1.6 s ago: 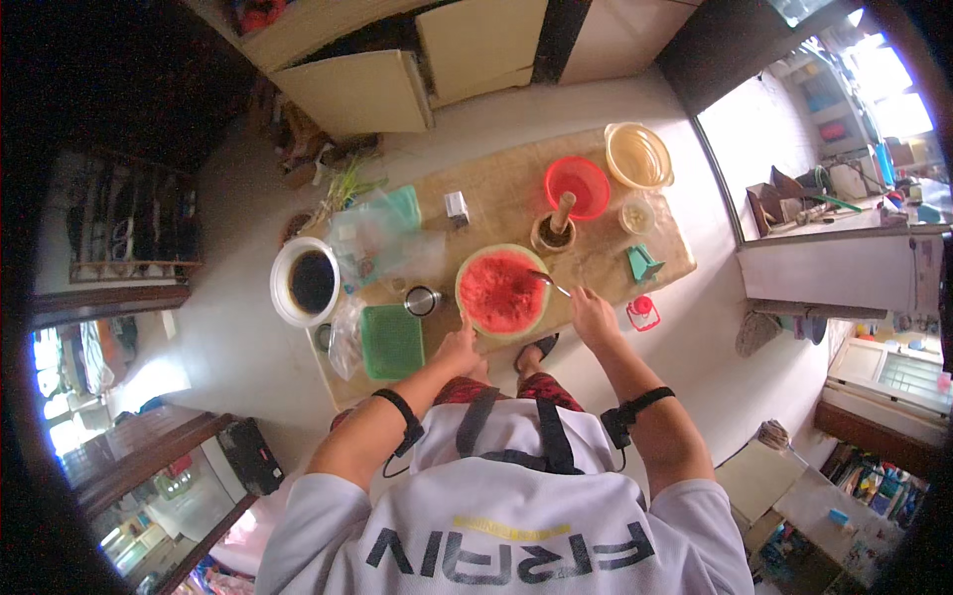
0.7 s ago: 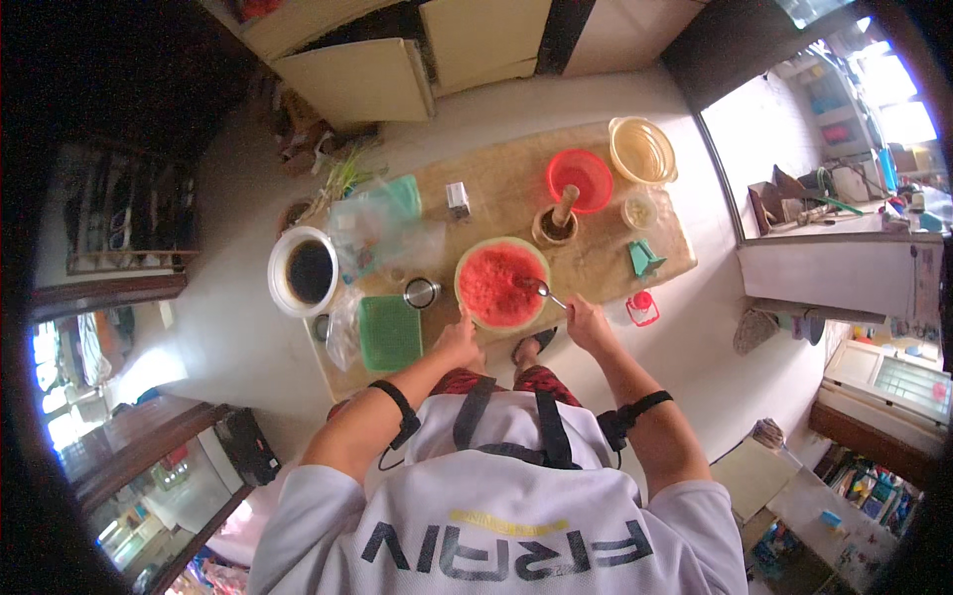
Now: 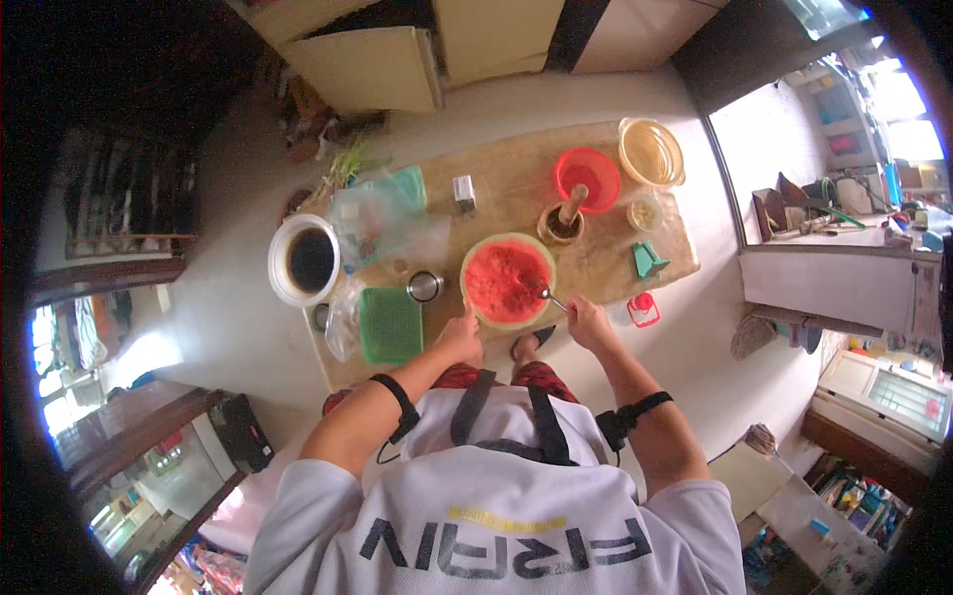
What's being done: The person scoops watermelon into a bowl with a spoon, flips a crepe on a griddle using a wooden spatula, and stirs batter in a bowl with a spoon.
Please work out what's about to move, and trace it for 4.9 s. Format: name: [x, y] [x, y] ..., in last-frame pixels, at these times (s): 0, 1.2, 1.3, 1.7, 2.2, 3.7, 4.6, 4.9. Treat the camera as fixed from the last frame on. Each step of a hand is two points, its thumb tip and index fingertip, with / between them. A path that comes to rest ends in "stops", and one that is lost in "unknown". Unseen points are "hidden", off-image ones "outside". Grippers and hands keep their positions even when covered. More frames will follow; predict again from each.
metal spoon: [552, 299] [553, 290] [559, 288] [654, 359] hidden [740, 516] [561, 308] [553, 315]
left hand: [470, 332]/[464, 294] [477, 333]/[466, 293] [476, 334]/[466, 293] [468, 331]/[461, 297] [474, 332]/[469, 298] [481, 337]/[469, 299] [464, 313]/[454, 272] [473, 316]/[456, 269]
right hand: [568, 306]/[567, 305] [581, 292]/[579, 293] [590, 289]/[588, 288] [738, 336]/[733, 326] outside [811, 431]/[810, 413] [585, 314]/[585, 310] [576, 325]/[578, 321]

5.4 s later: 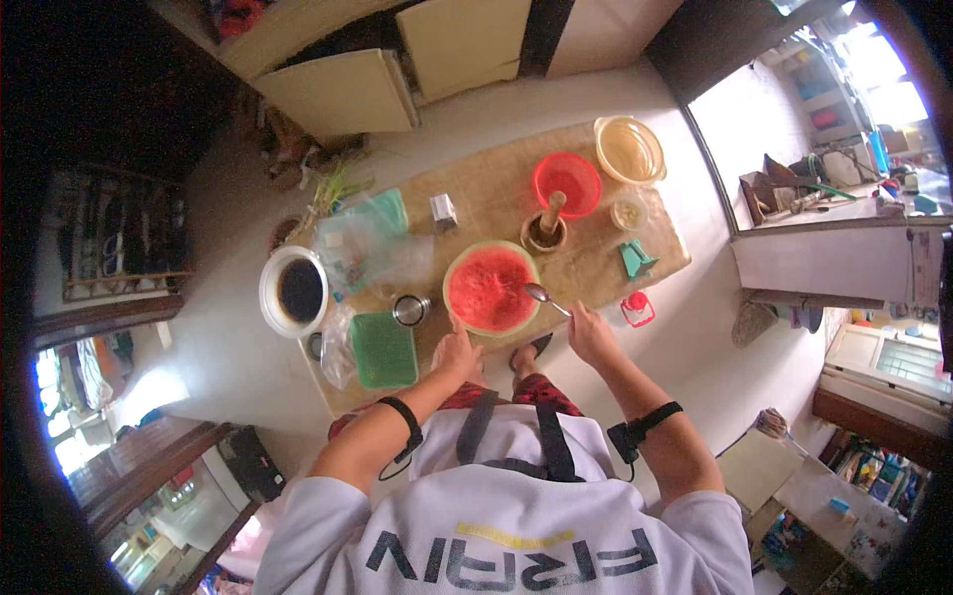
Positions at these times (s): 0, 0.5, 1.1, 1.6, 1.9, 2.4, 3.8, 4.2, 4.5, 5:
metal spoon: [548, 300] [538, 265] [539, 264] [541, 272] [541, 281] [540, 294] [698, 432] [759, 519] outside [576, 239]
left hand: [480, 343]/[451, 305] [468, 343]/[449, 307] [470, 348]/[447, 309] [464, 344]/[449, 309] [463, 344]/[448, 309] [469, 344]/[448, 306] [460, 335]/[451, 303] stops
right hand: [572, 316]/[576, 311] [564, 276]/[567, 270] [567, 273]/[561, 262] [566, 275]/[567, 273] [563, 280]/[563, 279] [559, 292]/[559, 295] [784, 357]/[773, 333] outside [839, 576]/[815, 579] [603, 247]/[604, 246]

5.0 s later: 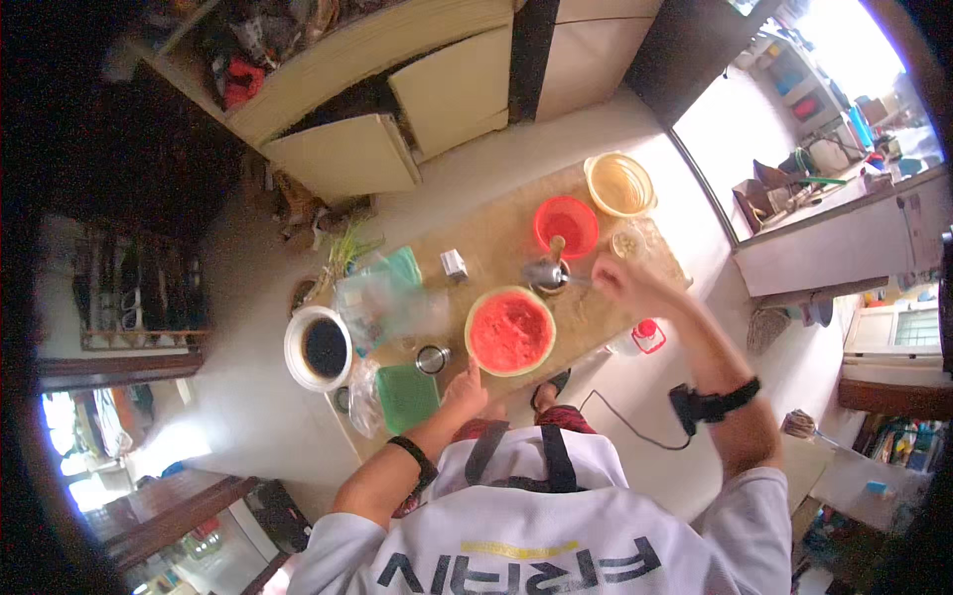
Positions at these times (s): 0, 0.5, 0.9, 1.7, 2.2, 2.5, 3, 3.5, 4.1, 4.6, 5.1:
metal spoon: [572, 278] [546, 302] [545, 309] [532, 332] [533, 342] [519, 343] [530, 343] [597, 322] [703, 574] [717, 533] [556, 308]
left hand: [480, 385]/[467, 352] [479, 392]/[465, 352] [478, 388]/[466, 355] [482, 390]/[464, 356] [487, 392]/[465, 356] [484, 389]/[466, 353] [480, 387]/[468, 354] [482, 388]/[469, 353] [493, 398]/[485, 367] [491, 405]/[484, 364] [482, 393]/[464, 355]
right hand: [597, 281]/[599, 280] [564, 315]/[569, 312] [565, 324]/[564, 315] [553, 339]/[549, 332] [544, 349]/[540, 343] [532, 349]/[530, 345] [551, 344]/[553, 342] [645, 303]/[641, 298] [742, 538]/[721, 540] [755, 494]/[736, 479] [581, 315]/[581, 308]

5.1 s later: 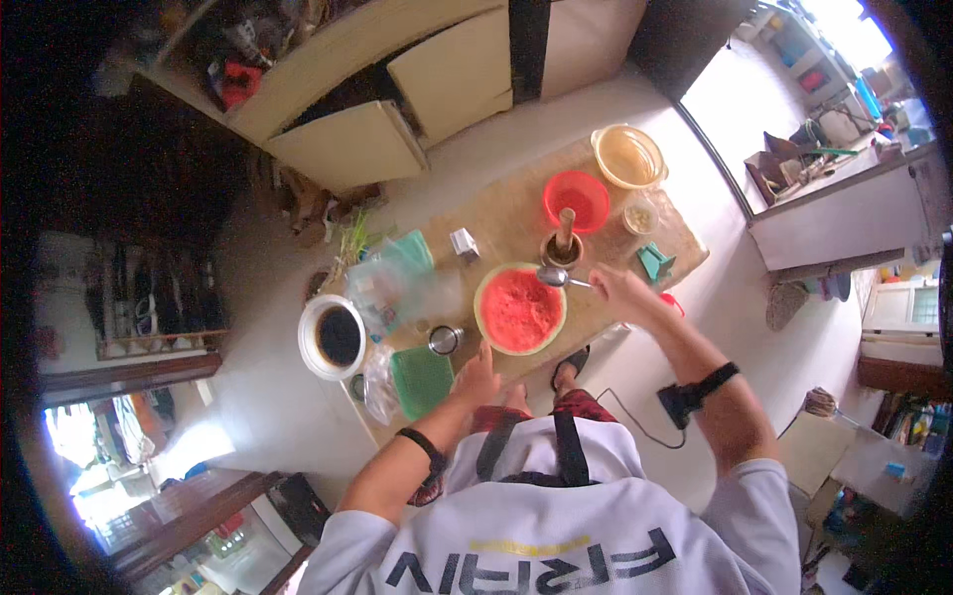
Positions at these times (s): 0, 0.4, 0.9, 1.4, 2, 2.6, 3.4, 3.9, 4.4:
metal spoon: [570, 281] [563, 292] [567, 295] [569, 307] [563, 317] [559, 324] [565, 297] [664, 416] [608, 325]
right hand: [596, 288]/[596, 280] [588, 311]/[577, 292] [590, 314]/[580, 295] [590, 323]/[581, 310] [580, 325]/[573, 319] [571, 328]/[565, 324] [595, 294]/[588, 294] [766, 343]/[725, 353] outside

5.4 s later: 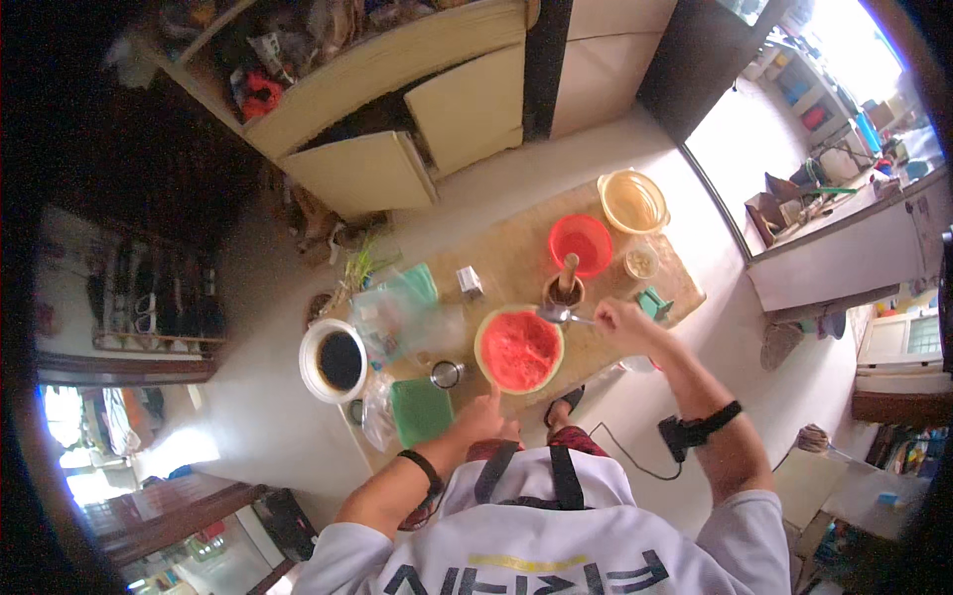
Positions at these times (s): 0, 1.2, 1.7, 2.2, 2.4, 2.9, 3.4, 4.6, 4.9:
metal spoon: [573, 318] [558, 355] [556, 359] [542, 361] [546, 361] [541, 365] [576, 340] [674, 540] [577, 387]
right hand: [598, 320]/[599, 317] [573, 371]/[567, 354] [570, 374]/[561, 359] [559, 370]/[553, 361] [562, 371]/[555, 365] [557, 369]/[550, 367] [608, 333]/[593, 331] [747, 445]/[737, 443] [669, 367]/[646, 356]

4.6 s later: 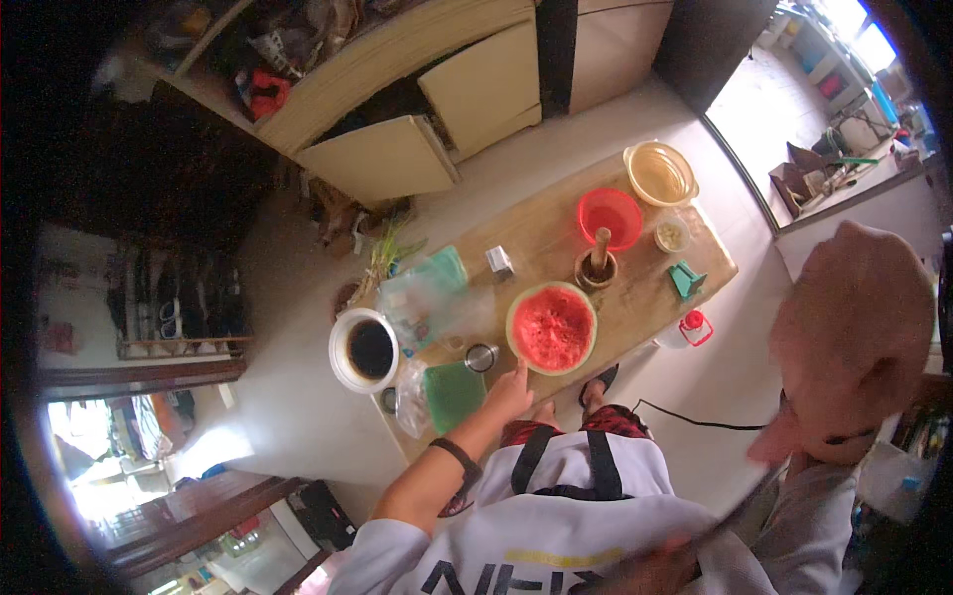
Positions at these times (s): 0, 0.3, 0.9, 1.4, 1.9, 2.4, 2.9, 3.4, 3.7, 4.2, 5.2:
metal spoon: [722, 528] [618, 367] [600, 313] [595, 297] [571, 323] [591, 335] [589, 344] [582, 353] [574, 352] [577, 357] [585, 336]
right hand: [796, 423]/[786, 421] [713, 342]/[689, 332] [767, 561]/[758, 578] [618, 297]/[618, 293] [588, 325]/[589, 322] [613, 333]/[614, 333] [605, 349]/[607, 348] [599, 357]/[599, 361] [592, 357]/[594, 359] [588, 357]/[588, 363] [606, 336]/[609, 342]

